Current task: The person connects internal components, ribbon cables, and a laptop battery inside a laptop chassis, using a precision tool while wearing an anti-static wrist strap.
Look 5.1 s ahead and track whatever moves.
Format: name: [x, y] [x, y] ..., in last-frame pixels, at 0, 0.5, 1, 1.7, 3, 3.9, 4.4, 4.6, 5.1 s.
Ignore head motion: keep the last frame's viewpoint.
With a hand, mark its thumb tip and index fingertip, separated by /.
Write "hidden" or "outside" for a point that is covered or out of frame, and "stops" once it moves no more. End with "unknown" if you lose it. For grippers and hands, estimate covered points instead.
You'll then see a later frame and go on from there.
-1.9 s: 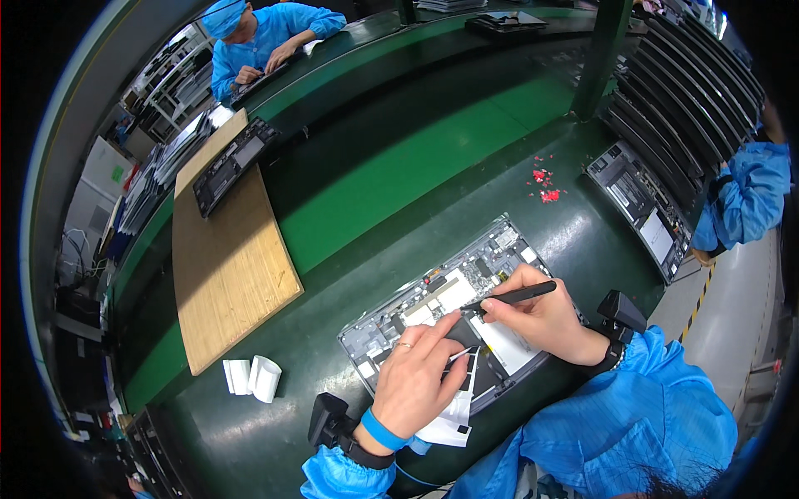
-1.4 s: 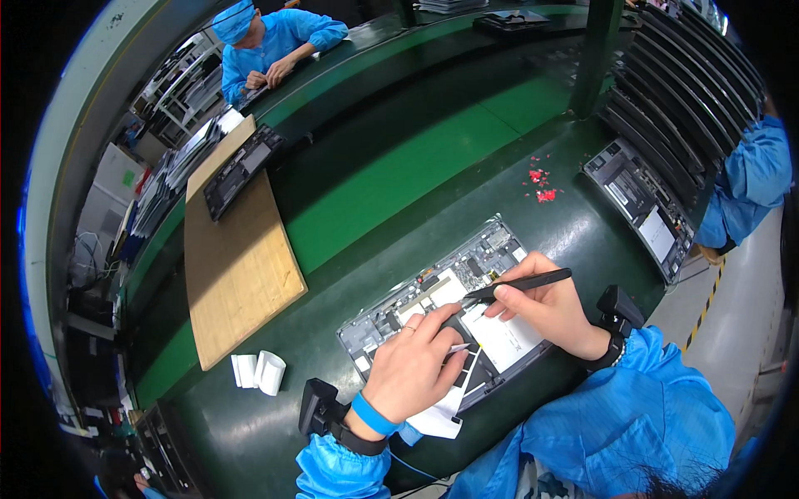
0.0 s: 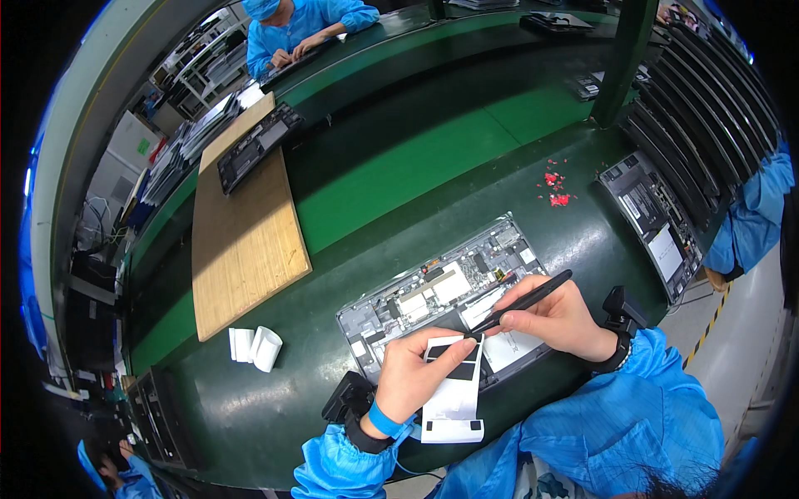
black tweezers: [521, 303] [531, 205] [509, 200] [521, 177] [504, 306] [465, 264] [443, 271] [445, 273] [472, 233]
white backing sheet with black stickers: [452, 389] [456, 354] [455, 359] [467, 346] [433, 392] [377, 386] stops
left hand: [469, 345]/[466, 341] [485, 315]/[481, 307] [491, 307]/[485, 298] [490, 292]/[483, 285] [451, 347]/[449, 342] [404, 335]/[401, 327] [400, 340]/[395, 331] [402, 338]/[396, 330] [408, 344]/[407, 336]
right hand: [508, 321]/[499, 307] [522, 217]/[519, 215] [502, 215]/[502, 213] [507, 194]/[504, 190] [485, 330]/[477, 315] [447, 276]/[460, 268] [421, 281]/[436, 276] [422, 282]/[439, 278] [455, 243]/[462, 238]

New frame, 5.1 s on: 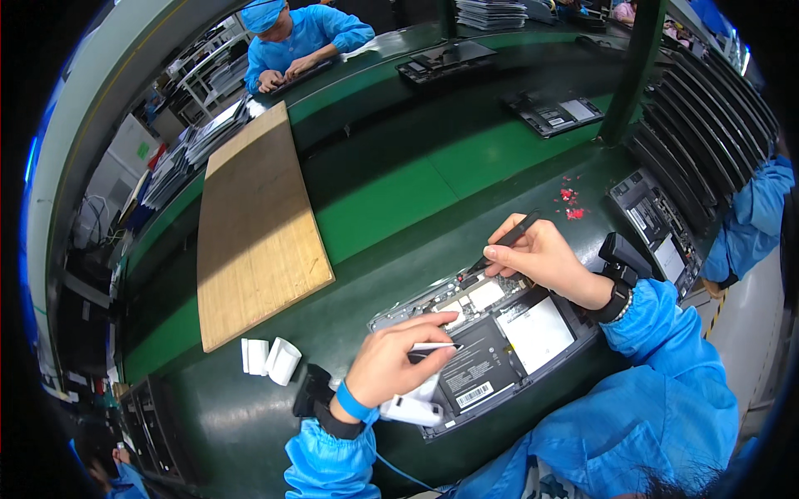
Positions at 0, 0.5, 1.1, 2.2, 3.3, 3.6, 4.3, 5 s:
black tweezers: [504, 242] [496, 241] [597, 202] [600, 227] [542, 312] [534, 315] [532, 318] [554, 300]
white backing sheet with black stickers: [417, 393] [432, 395] [430, 395] [415, 456] [463, 394] [472, 404] [473, 409] [467, 408]
open laptop chassis with battery: [481, 334] [481, 334] [481, 334] [478, 301] [277, 151] stops
left hand: [442, 351]/[441, 344] [454, 358]/[450, 350] [446, 358]/[443, 352] [414, 431]/[416, 424] [473, 352]/[470, 344] [483, 363]/[482, 354] [489, 371]/[487, 367] [478, 368]/[478, 367]
right hand: [489, 251]/[493, 247] [480, 252]/[485, 252] [590, 200]/[590, 201] [575, 257]/[560, 235] [531, 329]/[519, 314] [528, 331]/[516, 315] [526, 331]/[513, 323] [542, 316]/[532, 308]

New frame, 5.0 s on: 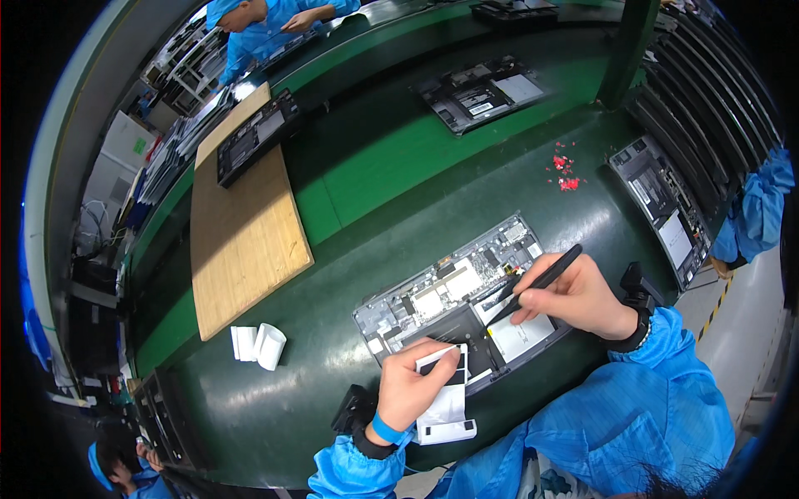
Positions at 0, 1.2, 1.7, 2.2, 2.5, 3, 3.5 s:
black tweezers: [537, 286] [522, 196] [518, 197] [536, 190] [530, 253] [511, 278] [469, 266]
white backing sheet with black stickers: [444, 397] [468, 348] [464, 349] [479, 330] [462, 362] [445, 386] [398, 383]
left hand: [457, 355]/[457, 353] [503, 303]/[500, 297] [504, 302]/[500, 296] [498, 284]/[494, 278] [480, 317]/[476, 313] [462, 341]/[457, 337] [420, 338]/[413, 333]
right hand: [522, 303]/[513, 293] [516, 208]/[514, 209] [513, 211]/[512, 210] [523, 204]/[517, 200] [524, 267]/[511, 259] [502, 296]/[492, 290] [454, 280]/[463, 271]

